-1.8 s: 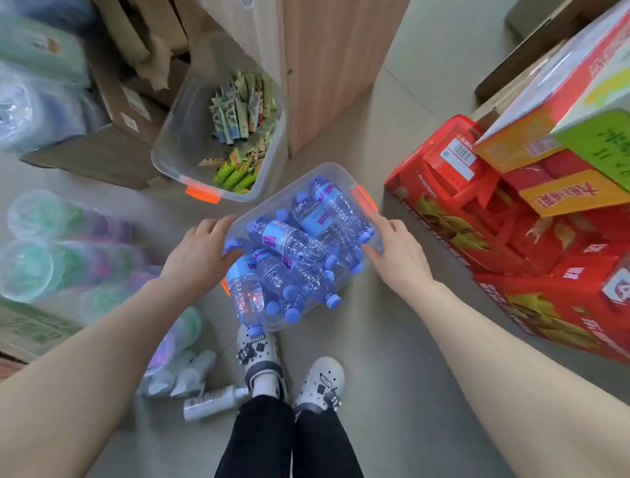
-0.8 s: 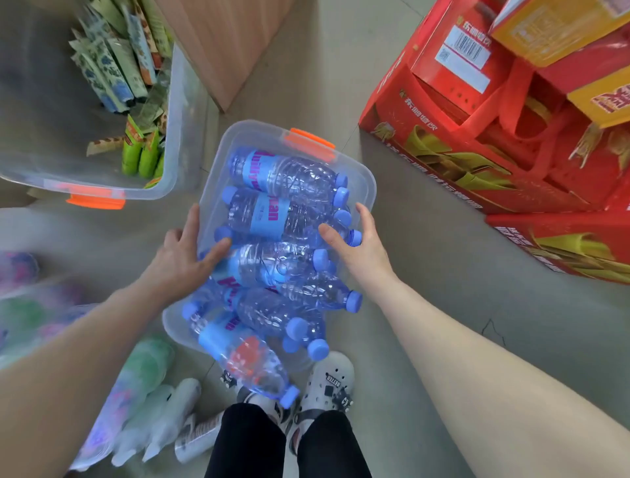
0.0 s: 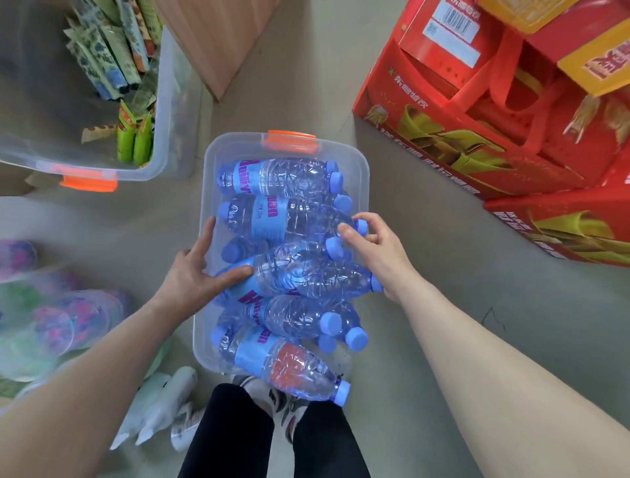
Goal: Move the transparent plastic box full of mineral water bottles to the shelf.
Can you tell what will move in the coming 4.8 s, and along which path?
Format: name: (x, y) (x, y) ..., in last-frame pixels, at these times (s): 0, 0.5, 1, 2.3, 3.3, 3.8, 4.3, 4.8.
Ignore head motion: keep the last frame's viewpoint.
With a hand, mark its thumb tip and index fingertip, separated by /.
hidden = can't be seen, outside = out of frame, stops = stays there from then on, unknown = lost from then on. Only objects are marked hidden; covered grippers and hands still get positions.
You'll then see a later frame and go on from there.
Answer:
transparent plastic box with orange latches: (282, 256) (379, 341) hidden outside outside outside outside outside
left hand: (249, 265)/(212, 210) (345, 365)/(292, 253) unknown
right hand: (339, 226)/(347, 223) (467, 320)/(470, 316) unknown

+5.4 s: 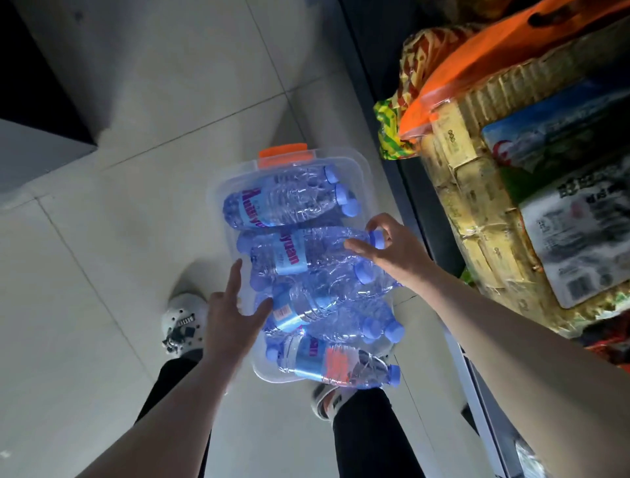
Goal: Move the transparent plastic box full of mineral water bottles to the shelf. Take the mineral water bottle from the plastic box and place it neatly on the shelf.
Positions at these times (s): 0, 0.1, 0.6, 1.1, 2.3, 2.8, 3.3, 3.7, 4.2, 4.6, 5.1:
left hand: (273, 295)/(235, 256) (271, 297)/(235, 257) (257, 303)/(235, 257) (223, 235)/(198, 178) unknown
right hand: (347, 240)/(369, 236) (347, 240)/(367, 235) (362, 219)/(381, 252) (361, 208)/(369, 243) unknown

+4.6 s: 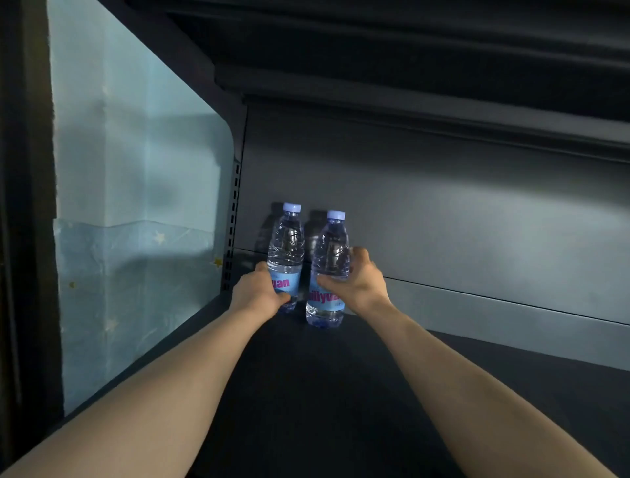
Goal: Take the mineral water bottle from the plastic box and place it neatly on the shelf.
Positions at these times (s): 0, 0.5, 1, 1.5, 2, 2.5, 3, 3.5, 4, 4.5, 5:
left hand: (289, 295)/(272, 272) (286, 295)/(271, 271) (279, 301)/(266, 283) (292, 436)/(274, 364) unknown
right hand: (317, 278)/(343, 258) (321, 275)/(343, 259) (332, 284)/(353, 267) (449, 417)/(469, 356) unknown

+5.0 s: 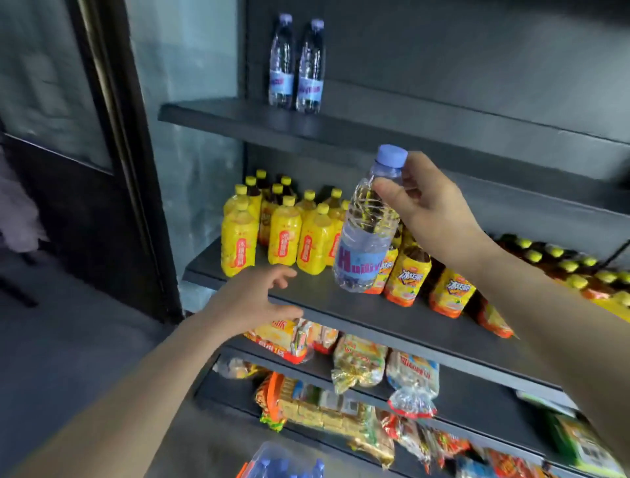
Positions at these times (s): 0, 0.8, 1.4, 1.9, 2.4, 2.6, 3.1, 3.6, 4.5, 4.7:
water bottle with blue label: (369, 222) (352, 72) (342, 78) (350, 80) (349, 81) stops
left hand: (303, 313)/(300, 275) (346, 116)/(344, 109) (336, 110)/(332, 101) (338, 103)/(330, 101) (334, 104)/(327, 102) (331, 105)/(325, 101) (325, 88)/(315, 61) (294, 272)/(284, 238) outside outside
right hand: (379, 181)/(381, 170) (366, 3)/(366, 19) (347, 33)/(353, 34) (356, 42)/(363, 41) (354, 40)/(361, 42) (358, 39)/(367, 38) (387, 68)/(400, 44) (380, 260)/(386, 237) outside/(304, 463) outside/(300, 477)

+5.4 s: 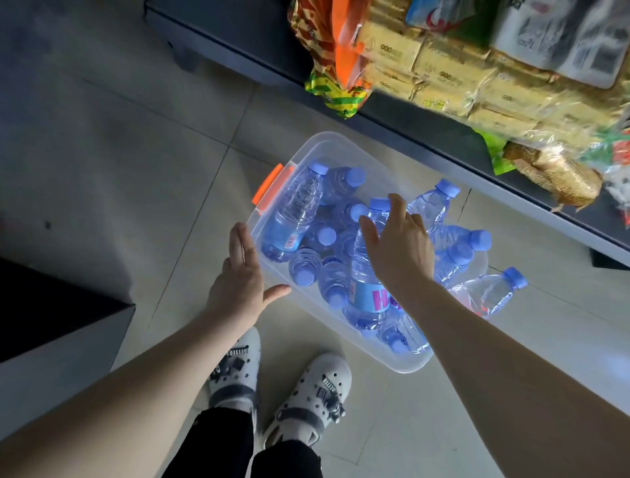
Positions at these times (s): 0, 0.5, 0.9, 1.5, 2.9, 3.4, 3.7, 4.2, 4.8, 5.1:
water bottle with blue label: (368, 271) (393, 258) hidden hidden hidden hidden hidden hidden hidden hidden
left hand: (291, 285)/(240, 227) (250, 288)/(237, 234) (161, 346)/(190, 241) unknown
right hand: (367, 215)/(393, 199) (421, 228)/(433, 217) unknown

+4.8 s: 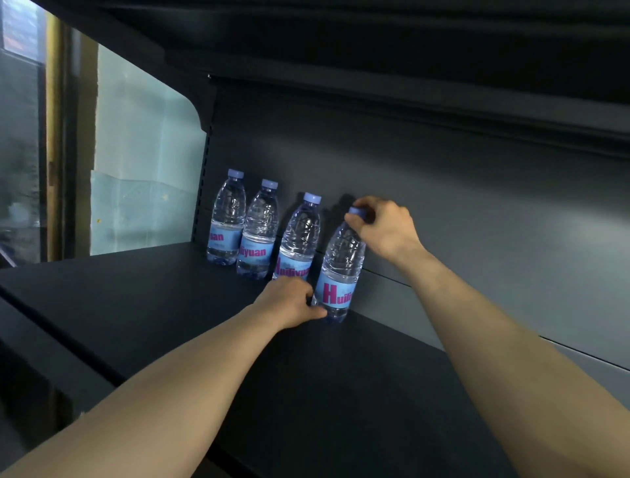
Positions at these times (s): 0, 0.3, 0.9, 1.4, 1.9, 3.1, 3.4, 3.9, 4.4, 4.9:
left hand: (326, 309)/(309, 306) (328, 301)/(317, 303) (312, 294)/(309, 281) outside outside outside outside outside outside unknown
right hand: (350, 213)/(355, 205) (356, 216)/(363, 208) (376, 266)/(390, 240) outside outside outside outside outside outside unknown

